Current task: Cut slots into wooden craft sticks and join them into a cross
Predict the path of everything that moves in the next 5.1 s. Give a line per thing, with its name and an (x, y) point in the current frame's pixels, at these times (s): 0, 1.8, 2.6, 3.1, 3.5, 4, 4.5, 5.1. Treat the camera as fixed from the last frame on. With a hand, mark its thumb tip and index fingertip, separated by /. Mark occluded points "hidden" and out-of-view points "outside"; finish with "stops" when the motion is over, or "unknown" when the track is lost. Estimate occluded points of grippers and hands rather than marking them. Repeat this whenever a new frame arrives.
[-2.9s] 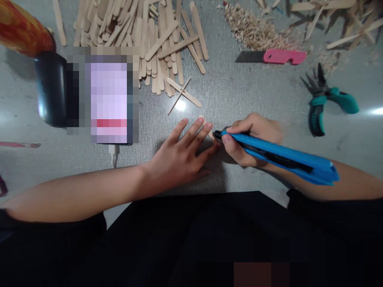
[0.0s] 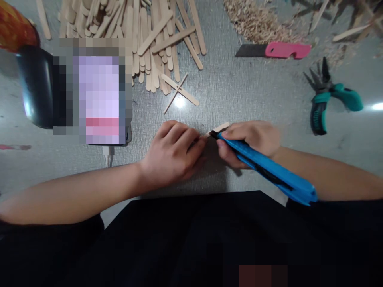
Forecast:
blue utility knife: (263, 166) (262, 168) (256, 172) (280, 148) (285, 137) (265, 154) (267, 152) (265, 147)
wooden craft stick: (209, 134) (210, 134) (209, 134) (208, 135) (204, 139) (204, 135) (202, 135) (201, 135)
left hand: (204, 154)/(206, 139) (204, 152)/(205, 136) (204, 153)/(204, 140) (199, 147)/(207, 139) (193, 136)/(194, 136) (199, 149)/(199, 132) (202, 143)/(206, 124) (197, 141)/(205, 125)
right hand: (215, 142)/(221, 143) (216, 140)/(227, 145) (211, 142)/(224, 150) (228, 131)/(234, 130) (228, 126)/(236, 119) (215, 143)/(219, 138) (216, 148)/(213, 140) (214, 144)/(214, 136)

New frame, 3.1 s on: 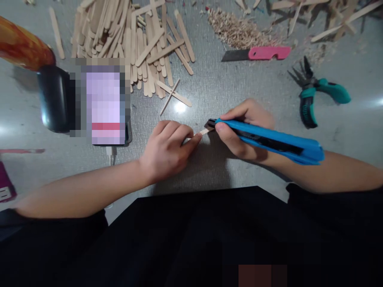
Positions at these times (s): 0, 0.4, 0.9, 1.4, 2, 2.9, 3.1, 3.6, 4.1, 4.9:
blue utility knife: (264, 139) (268, 128) (254, 146) (255, 144) (252, 139) (249, 142) (249, 143) (245, 154) (248, 142) (251, 138)
left hand: (194, 145)/(202, 137) (188, 135)/(189, 135) (195, 147)/(193, 131) (197, 141)/(199, 123) (193, 140)/(199, 124) (194, 140)/(201, 123) (196, 140)/(201, 124) (194, 139)/(202, 124) (195, 141)/(201, 124) (197, 141)/(201, 125)
right hand: (217, 127)/(224, 126) (217, 122)/(224, 115) (208, 139)/(211, 134) (209, 144)/(206, 136) (207, 140)/(206, 133) (207, 141)/(203, 134) (208, 142)/(203, 136) (203, 141)/(207, 142) (206, 141)/(202, 138) (207, 139)/(203, 134)

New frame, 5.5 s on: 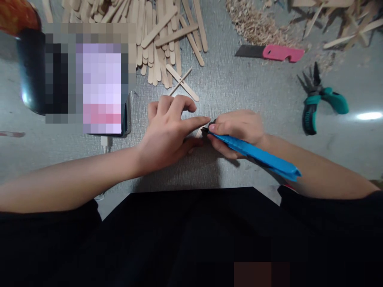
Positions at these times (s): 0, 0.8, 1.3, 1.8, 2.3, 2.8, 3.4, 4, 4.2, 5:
blue utility knife: (251, 152) (259, 137) (259, 137) (258, 139) (259, 140) (258, 139) (264, 139) (284, 114) (259, 102) (243, 99)
wooden craft stick: (202, 131) (199, 132) (200, 132) (200, 132) (200, 132) (200, 131) (201, 130) (199, 143) (199, 146) (181, 109)
left hand: (199, 139)/(207, 121) (199, 139)/(205, 123) (198, 138)/(206, 122) (200, 139)/(207, 124) (199, 139)/(206, 123) (199, 138)/(207, 122) (198, 138)/(200, 116) (192, 134)/(193, 138) (194, 136)/(194, 142) (187, 111)/(181, 122)
right hand: (209, 140)/(206, 142) (210, 136)/(207, 130) (211, 137)/(209, 132) (211, 139)/(208, 132) (211, 140)/(207, 135) (211, 138)/(208, 134) (215, 133)/(213, 127) (223, 117)/(241, 91) (224, 128)/(250, 66) (229, 135)/(253, 65)

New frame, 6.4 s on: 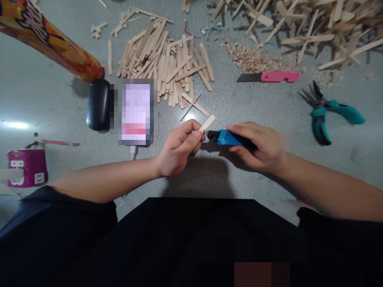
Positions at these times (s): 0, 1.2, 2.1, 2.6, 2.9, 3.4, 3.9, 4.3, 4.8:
blue utility knife: (232, 140) (233, 132) (252, 107) stops
wooden craft stick: (201, 130) (195, 125) (205, 134) (207, 142) (215, 151) (196, 127) (198, 130) (202, 133) (205, 137)
teal-handled needle-nose pliers: (323, 107) (323, 107) (323, 107) (330, 115) (357, 87) (249, 122) (236, 146) stops
left hand: (207, 128)/(201, 141) (201, 126)/(198, 143) (217, 141)/(212, 148) (220, 160)/(208, 168) (223, 156)/(215, 165) (208, 131)/(204, 139) (203, 130)/(207, 144) (207, 134)/(210, 146) (213, 140)/(209, 147)
right hand: (226, 152)/(222, 128) (228, 142)/(223, 124) (298, 104)/(338, 97) (335, 100)/(322, 112) (343, 95)/(336, 78) (243, 136)/(232, 115) (232, 154)/(221, 139) (232, 153)/(219, 138) (232, 153)/(218, 139)

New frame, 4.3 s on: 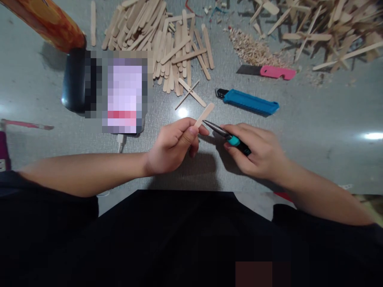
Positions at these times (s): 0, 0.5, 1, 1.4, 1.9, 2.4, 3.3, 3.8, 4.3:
wooden craft stick: (199, 123) (201, 127) (200, 121) (202, 121) (201, 121) (202, 121) (204, 123) (205, 128) (202, 130)
teal-handled needle-nose pliers: (231, 139) (231, 140) (234, 137) (233, 137) (234, 137) (234, 137) (236, 137) (236, 141) (236, 147)
left hand: (204, 124)/(206, 138) (210, 130)/(204, 139) (206, 126)/(197, 128) (210, 128)/(198, 130) (208, 128)/(199, 130) (208, 128)/(198, 129) (213, 132)/(200, 129) (218, 142)/(200, 135) (220, 144)/(198, 136)
right hand: (225, 146)/(215, 130) (226, 147)/(214, 131) (229, 144)/(217, 128) (228, 145)/(218, 130) (228, 144)/(219, 131) (228, 145)/(218, 131) (229, 143)/(222, 136) (229, 146)/(220, 140) (225, 157)/(219, 154)

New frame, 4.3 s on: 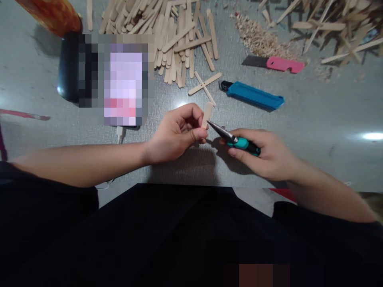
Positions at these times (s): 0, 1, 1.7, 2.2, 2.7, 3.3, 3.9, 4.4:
wooden craft stick: (205, 122) (204, 113) (205, 113) (206, 115) (206, 116) (205, 124) (198, 118) (205, 113)
teal-handled needle-nose pliers: (238, 141) (239, 127) (239, 128) (238, 131) (238, 133) (239, 140) (256, 136) (242, 127)
left hand: (223, 137)/(199, 129) (216, 123)/(201, 122) (214, 122)/(203, 121) (210, 125)/(204, 124) (213, 125)/(203, 124) (216, 135)/(202, 132) (214, 124)/(193, 123) (215, 122)/(202, 119)
right hand: (227, 151)/(221, 148) (235, 136)/(225, 119) (234, 138)/(225, 123) (233, 139)/(225, 129) (233, 141)/(226, 131) (227, 149)/(223, 146) (247, 150)/(238, 149) (237, 135)/(224, 117)

